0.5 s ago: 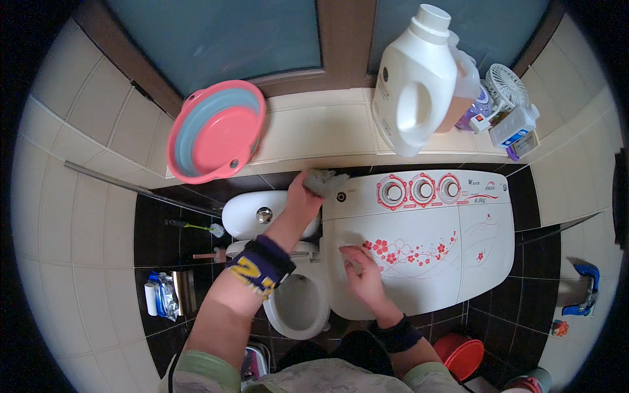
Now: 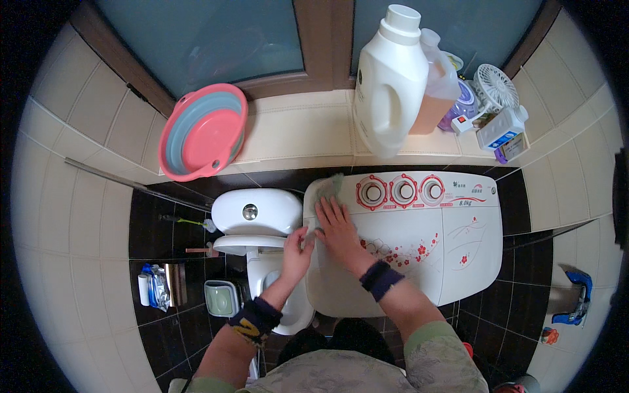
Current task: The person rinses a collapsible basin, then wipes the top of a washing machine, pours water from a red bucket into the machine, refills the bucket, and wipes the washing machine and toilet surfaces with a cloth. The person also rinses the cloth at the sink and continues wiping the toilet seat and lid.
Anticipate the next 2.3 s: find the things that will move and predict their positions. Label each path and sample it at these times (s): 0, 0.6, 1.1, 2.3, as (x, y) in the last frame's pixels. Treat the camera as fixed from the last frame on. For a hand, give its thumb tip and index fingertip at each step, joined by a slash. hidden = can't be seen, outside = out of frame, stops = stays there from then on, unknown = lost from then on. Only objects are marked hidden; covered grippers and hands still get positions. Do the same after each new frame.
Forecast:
gray-green cleaning cloth: (329, 190) (337, 190) (302, 195) (408, 243)
left hand: (312, 245)/(305, 228) (326, 305)/(330, 279) (330, 300)/(333, 276) (321, 327)/(326, 318)
right hand: (318, 231)/(319, 205) (327, 232)/(328, 206) (308, 223)/(304, 212) (378, 269)/(392, 249)

